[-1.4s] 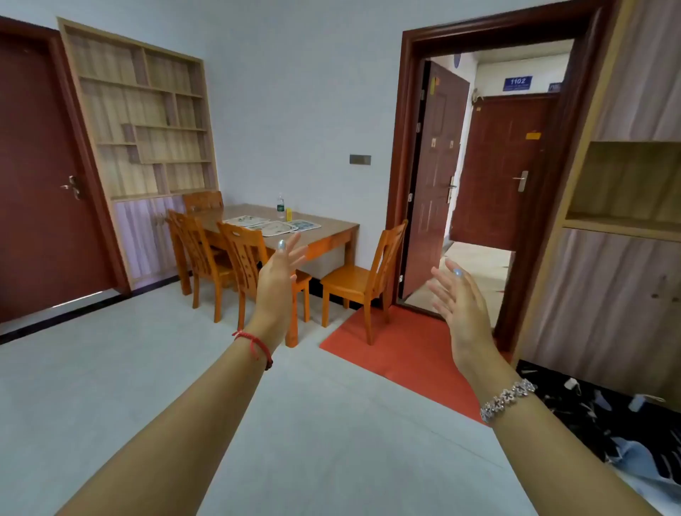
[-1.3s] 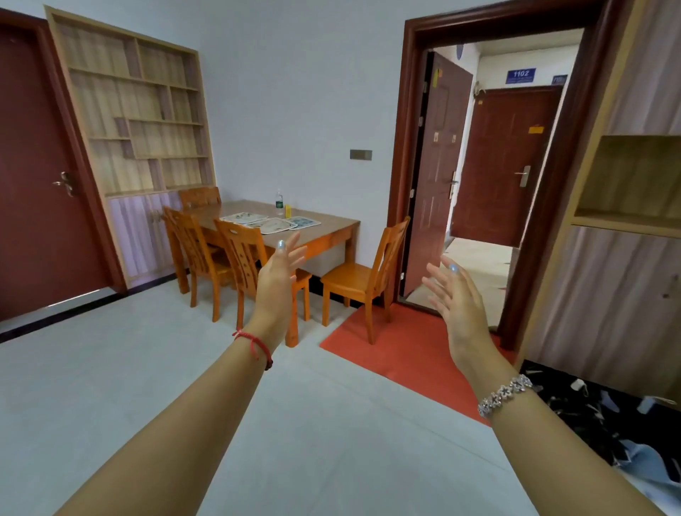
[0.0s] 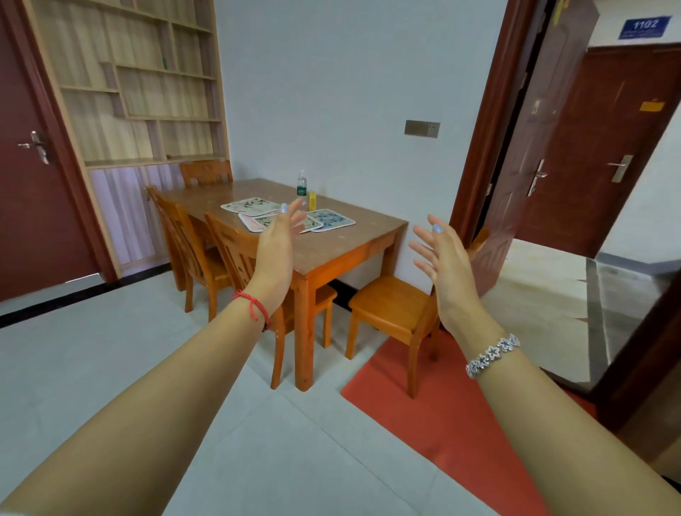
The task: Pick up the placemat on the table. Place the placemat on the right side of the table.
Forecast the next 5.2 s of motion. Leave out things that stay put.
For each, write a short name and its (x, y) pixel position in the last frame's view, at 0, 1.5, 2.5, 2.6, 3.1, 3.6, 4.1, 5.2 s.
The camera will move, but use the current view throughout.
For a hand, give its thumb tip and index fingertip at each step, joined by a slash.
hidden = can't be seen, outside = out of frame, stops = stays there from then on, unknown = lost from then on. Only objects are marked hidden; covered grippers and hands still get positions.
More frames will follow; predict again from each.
white floral placemat with dark border: (302, 223) (302, 223) (302, 223) (302, 223) (302, 223) (286, 224) (287, 224) (299, 242)
left hand: (282, 203)/(303, 196) (291, 156)/(292, 153) (279, 177)/(284, 177) (279, 181)/(283, 182) (274, 209)/(274, 208) (268, 221)/(263, 220) (263, 213)/(262, 212) (277, 229)/(276, 232)
right hand: (435, 223)/(424, 212) (346, 172)/(346, 169) (322, 192)/(324, 189) (320, 196)/(322, 194) (313, 211)/(316, 209) (312, 220)/(316, 220) stops

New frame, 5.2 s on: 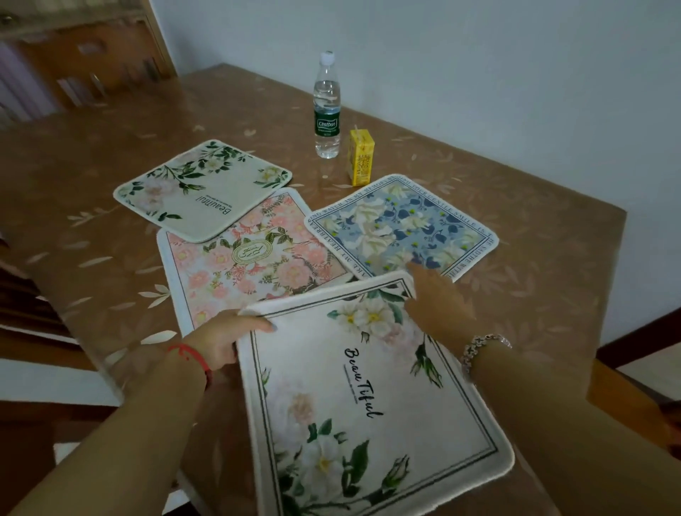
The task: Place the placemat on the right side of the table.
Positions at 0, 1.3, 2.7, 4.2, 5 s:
white floral placemat with dark border: (360, 388) (312, 413) (302, 423) (373, 277) (373, 277)
blue floral placemat: (402, 229) (402, 229) (402, 229) (406, 241) (513, 310)
left hand: (275, 330)/(275, 325) (238, 338)/(235, 342) (234, 301)/(238, 306) (350, 241)/(335, 244) (419, 226)/(420, 219)
right hand: (410, 298)/(406, 265) (415, 352)/(413, 344) (418, 359)/(422, 338) (476, 244)/(475, 249) (578, 236)/(570, 227)

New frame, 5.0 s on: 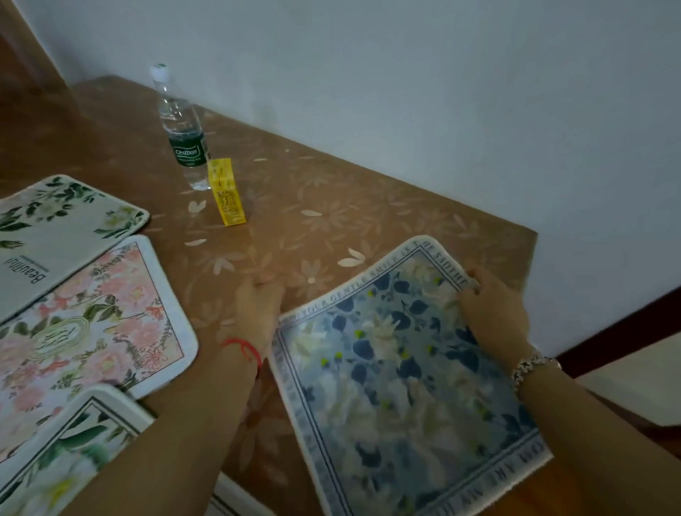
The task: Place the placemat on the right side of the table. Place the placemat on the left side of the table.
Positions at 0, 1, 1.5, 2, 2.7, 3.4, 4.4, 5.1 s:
blue floral placemat: (399, 383) (383, 323) (378, 326) (382, 333) (383, 338) (396, 330) (397, 315) (397, 315)
left hand: (280, 283)/(282, 275) (297, 274)/(297, 274) (290, 264)/(295, 260) (279, 252)/(282, 266) (307, 265)/(300, 276) (313, 280)/(315, 279) (257, 237)/(294, 235) outside
right hand: (467, 285)/(462, 270) (460, 306)/(469, 288) (465, 310)/(476, 304) (476, 287)/(475, 277) (483, 297)/(482, 280) (495, 306)/(500, 304) (478, 251)/(474, 226) outside/(81, 421)

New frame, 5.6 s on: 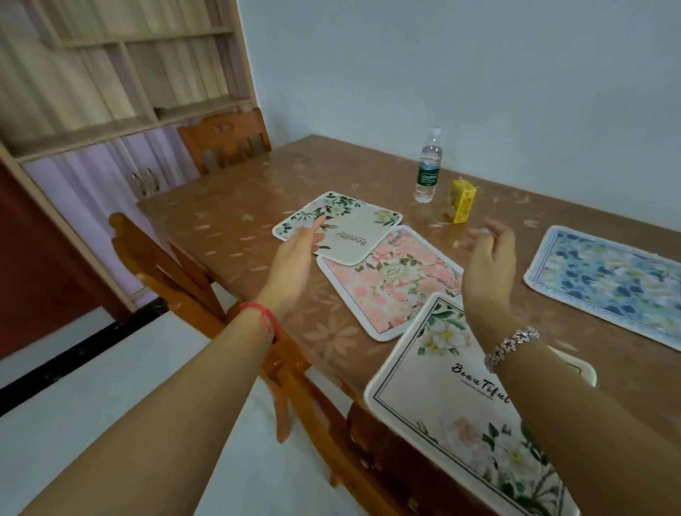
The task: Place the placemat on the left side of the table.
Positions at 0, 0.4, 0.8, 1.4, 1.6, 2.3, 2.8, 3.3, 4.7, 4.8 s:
pink floral placemat: (394, 277) (394, 277) (394, 277) (394, 277) (394, 277) (394, 277) (399, 281) (392, 270) (276, 270) (278, 269)
white placemat with green leaves and roses: (340, 226) (340, 226) (340, 226) (340, 226) (340, 226) (329, 226) (322, 215) (321, 207) stops
left hand: (307, 216)/(325, 212) (286, 169)/(302, 170) (301, 156)/(315, 158) (340, 187)/(351, 184) (358, 224)/(371, 213) (359, 255)/(375, 247) (364, 246)/(357, 241) (356, 221)/(366, 216) (301, 216)/(294, 220) (307, 218)/(300, 221)
right hand: (489, 237)/(483, 220) (423, 203)/(418, 195) (409, 191)/(405, 185) (412, 227)/(413, 222) (421, 260)/(423, 255) (412, 297)/(418, 301) (415, 294)/(422, 299) (417, 288)/(421, 295) (315, 228)/(328, 228) (314, 233)/(325, 233)

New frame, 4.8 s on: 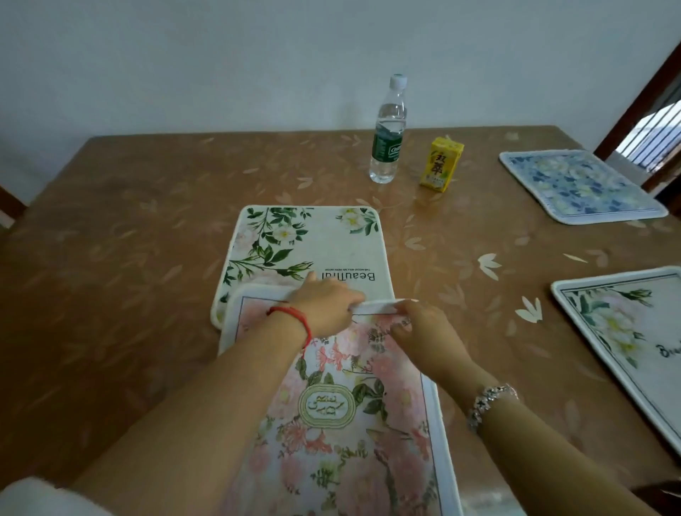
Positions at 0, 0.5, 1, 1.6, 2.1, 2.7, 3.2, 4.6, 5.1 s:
pink floral placemat: (328, 405) (345, 411) (335, 382) (341, 382) (336, 387) (331, 393) (331, 394) (281, 328) (281, 328)
white placemat with green leaves and roses: (305, 261) (305, 261) (305, 261) (305, 261) (305, 261) (305, 261) (305, 261) (328, 259) (344, 278)
left hand: (344, 300)/(346, 314) (336, 306)/(340, 283) (286, 312)/(278, 299) (327, 281)/(336, 273) (264, 312)/(242, 308) (249, 312)/(240, 302) (232, 288)/(222, 300) (281, 286)/(279, 292) (250, 284)/(257, 282)
right hand: (396, 319)/(393, 304) (423, 341)/(420, 324) (428, 334)/(426, 347) (433, 359)/(439, 352) (446, 368)/(444, 376) (440, 367)/(436, 371) (419, 337)/(424, 337) (379, 292)/(379, 282) (416, 299)/(410, 287)

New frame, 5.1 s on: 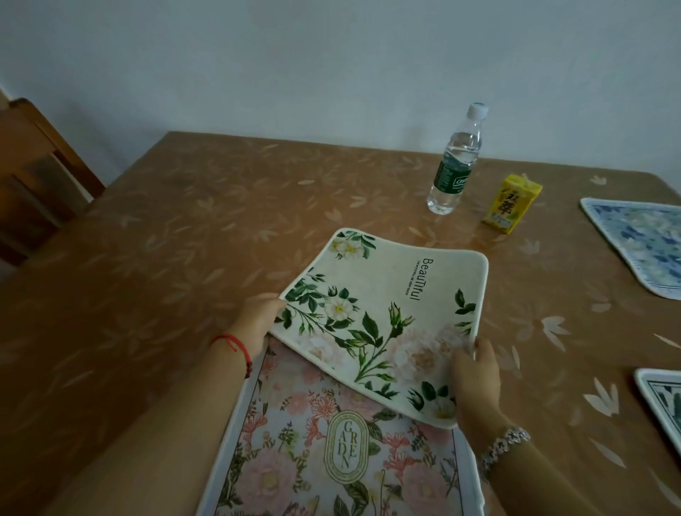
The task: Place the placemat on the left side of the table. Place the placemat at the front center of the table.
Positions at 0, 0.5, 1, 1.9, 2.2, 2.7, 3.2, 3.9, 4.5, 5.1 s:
white placemat with green leaves and roses: (383, 314) (261, 243) (153, 234) (142, 244) (140, 244) (139, 243) stops
left hand: (284, 303)/(291, 302) (143, 261)/(158, 250) (44, 251)/(57, 240) (42, 249)/(55, 252) (39, 247)/(54, 247) (40, 247)/(47, 250) (116, 182)/(129, 176) (268, 311)/(274, 306) (260, 365)/(263, 351) (248, 351)/(251, 358)
right hand: (461, 357)/(456, 339) (331, 270)/(332, 249) (206, 237)/(217, 222) (192, 259)/(199, 260) (187, 259)/(191, 263) (179, 256)/(190, 251) (201, 203)/(213, 185) (431, 375)/(437, 345) (455, 475)/(468, 456) (462, 483)/(455, 466)

